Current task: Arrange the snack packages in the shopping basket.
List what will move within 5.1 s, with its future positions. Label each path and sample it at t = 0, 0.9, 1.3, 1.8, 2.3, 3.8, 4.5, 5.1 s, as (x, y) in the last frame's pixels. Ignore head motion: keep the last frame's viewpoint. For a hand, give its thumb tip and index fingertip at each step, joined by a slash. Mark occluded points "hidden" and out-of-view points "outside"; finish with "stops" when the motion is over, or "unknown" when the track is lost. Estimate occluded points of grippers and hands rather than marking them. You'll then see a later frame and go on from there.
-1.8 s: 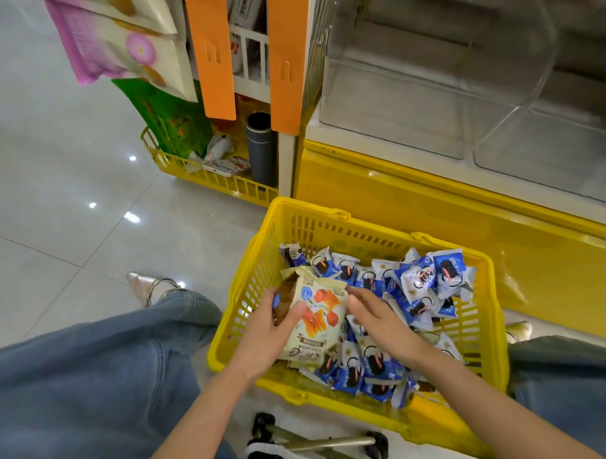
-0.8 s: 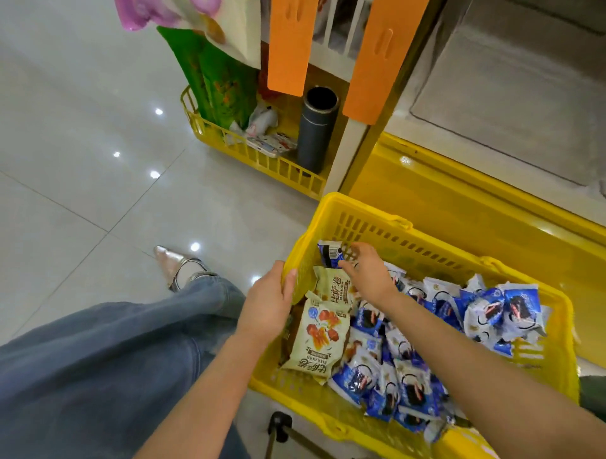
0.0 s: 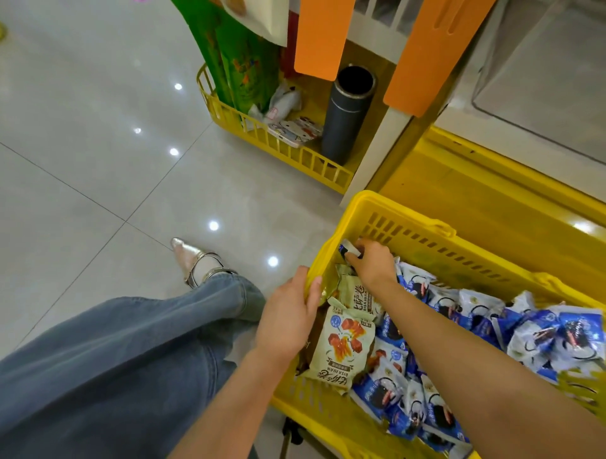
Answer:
cream pizza-roll snack bag: hidden hidden hidden hidden hidden (392, 268) (374, 246) (327, 226)
blue and white cookie packet: (350, 250) (500, 410) hidden hidden hidden hidden hidden hidden
left hand: (322, 274)/(317, 278) (497, 418)/(507, 389) (477, 406)/(475, 364) (414, 311)/(417, 300) (363, 288)/(350, 275) (334, 261)/(327, 246) (378, 244)/(361, 226) (331, 231)/(314, 216)
right hand: (348, 249)/(352, 251) (531, 370)/(499, 391) (557, 403)/(559, 382) (484, 366)/(474, 336) (378, 284)/(377, 259) (410, 270)/(411, 266) (412, 249)/(391, 236) (374, 307)/(381, 280)

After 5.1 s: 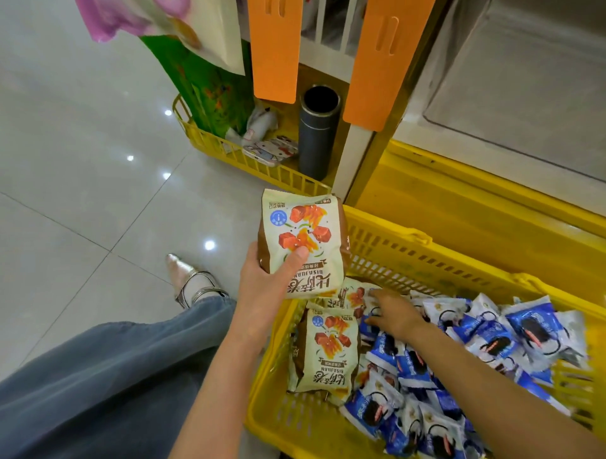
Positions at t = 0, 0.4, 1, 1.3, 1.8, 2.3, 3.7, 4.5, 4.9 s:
cream pizza-roll snack bag: (303, 243) (362, 269) (369, 291) (353, 287) stops
blue and white cookie packet: hidden hidden (440, 368) (478, 400) (477, 342) (468, 341) hidden hidden hidden
blue and white cookie packet: (535, 327) (535, 327) (535, 327) (535, 327) (551, 321) (511, 305) hidden hidden hidden
left hand: (303, 249)/(286, 235) (360, 270)/(342, 258) (353, 271)/(368, 239) (482, 378)/(482, 355) (480, 337)/(448, 311) (495, 342)/(451, 298) (468, 335)/(439, 300) (488, 434)/(484, 418) (467, 349)/(467, 342)
right hand: (364, 319)/(369, 291) (377, 305)/(381, 292) (447, 343)/(449, 327) (476, 367)/(478, 364) (599, 341)/outside (524, 318)/(556, 303) (460, 354)/(479, 330) outside/(502, 432) (552, 366)/(533, 348)

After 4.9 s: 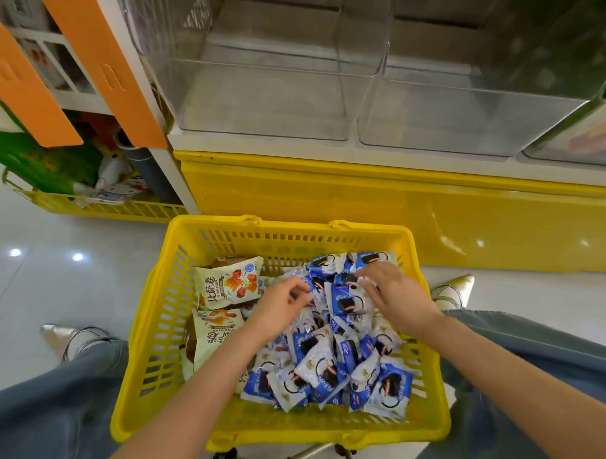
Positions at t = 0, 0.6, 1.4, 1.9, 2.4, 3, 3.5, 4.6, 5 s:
cream pizza-roll snack bag: hidden hidden hidden (296, 291) (296, 291) (296, 291) (308, 273) (238, 311) (222, 316)
left hand: (311, 292)/(313, 287) (317, 270)/(307, 272) (309, 276)/(302, 281) (327, 335)/(319, 341) (297, 275)/(292, 267) (297, 284)/(289, 270) (296, 272)/(291, 274) (193, 281)/(202, 298) (197, 318)/(184, 300)
right hand: (359, 278)/(354, 272) (341, 281)/(357, 262) (351, 269)/(353, 270) (368, 329)/(364, 317) (337, 273)/(345, 257) (337, 267)/(337, 270) (348, 284)/(349, 278) (268, 294)/(270, 284) (224, 309)/(231, 292)

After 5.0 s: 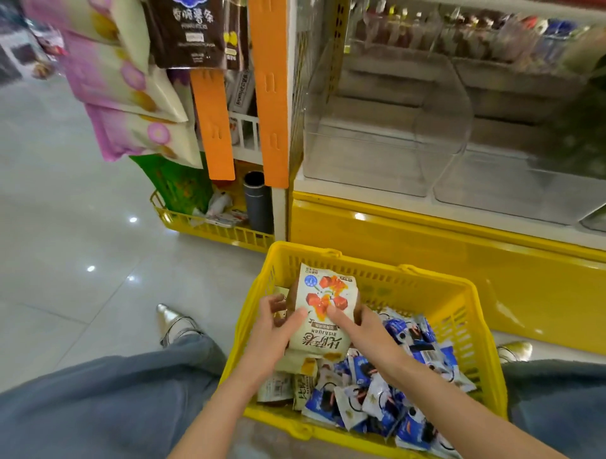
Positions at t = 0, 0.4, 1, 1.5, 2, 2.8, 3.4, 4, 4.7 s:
cream pizza-roll snack bag: (298, 362) (298, 362) (283, 348) (287, 327) (287, 327) (291, 315) (281, 327) (332, 296) (327, 293)
cream pizza-roll snack bag: (324, 310) (259, 281) (239, 276) (245, 277) (255, 279) (248, 277) (249, 280) (256, 286) (247, 285)
left hand: (306, 308)/(294, 295) (256, 282)/(243, 271) (238, 279)/(225, 270) (245, 281)/(232, 274) (253, 282)/(242, 273) (247, 283)/(233, 273) (247, 284)/(234, 275) (254, 286)/(241, 277) (242, 285)/(225, 276)
right hand: (326, 305)/(327, 297) (308, 316)/(313, 341) (282, 349)/(295, 337) (311, 312)/(317, 319) (327, 307)/(337, 311) (298, 308)/(312, 304) (294, 312)/(303, 317) (348, 293)/(356, 297) (300, 374)/(309, 354)

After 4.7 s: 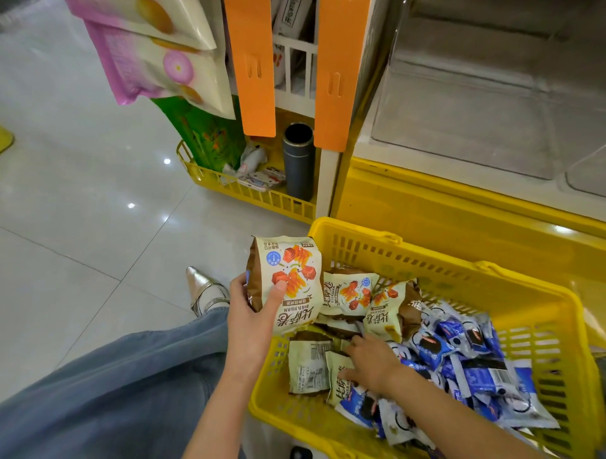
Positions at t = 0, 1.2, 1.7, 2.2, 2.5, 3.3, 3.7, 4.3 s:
cream pizza-roll snack bag: (390, 310) (390, 310) (390, 310) (390, 310) (390, 309) (379, 308) (362, 311) (331, 289)
cream pizza-roll snack bag: (288, 282) (298, 282) (342, 328) (315, 362) stops
cream cracker snack bag: (340, 377) (344, 341) (355, 341) (366, 341) stops
left hand: (282, 280)/(262, 267) (287, 277)/(270, 266) (312, 304)/(299, 282) (287, 303)/(289, 311) (289, 302)/(291, 312) (349, 305)/(347, 301) (327, 294)/(320, 273) (292, 300)/(291, 307)
right hand: (337, 368)/(347, 344) (363, 341)/(380, 349) (342, 320)/(347, 302) (343, 330)/(358, 322) (390, 301)/(420, 299) (400, 300)/(406, 273) (361, 293)/(356, 290) (342, 282)/(347, 282)

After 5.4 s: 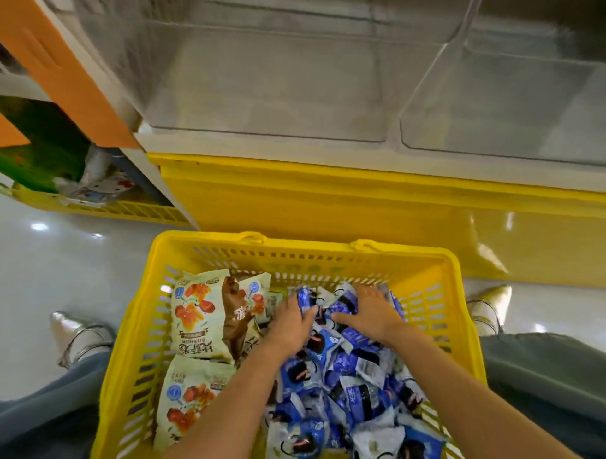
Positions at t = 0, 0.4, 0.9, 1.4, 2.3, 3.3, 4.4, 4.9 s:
cream pizza-roll snack bag: hidden hidden hidden hidden hidden (358, 311) (213, 308) (191, 297)
left hand: (316, 304)/(302, 292) (328, 301)/(316, 288) (345, 340)/(344, 328) (350, 400)/(353, 378) (320, 297)/(305, 290) (334, 315)/(329, 286) (133, 340)/(137, 323) (139, 323)/(142, 327)
right hand: (327, 312)/(351, 277) (331, 312)/(346, 279) (346, 361)/(356, 293) (377, 407)/(368, 363) (340, 297)/(345, 291) (369, 312)/(372, 317) (206, 307)/(233, 301) (201, 302)/(225, 270)

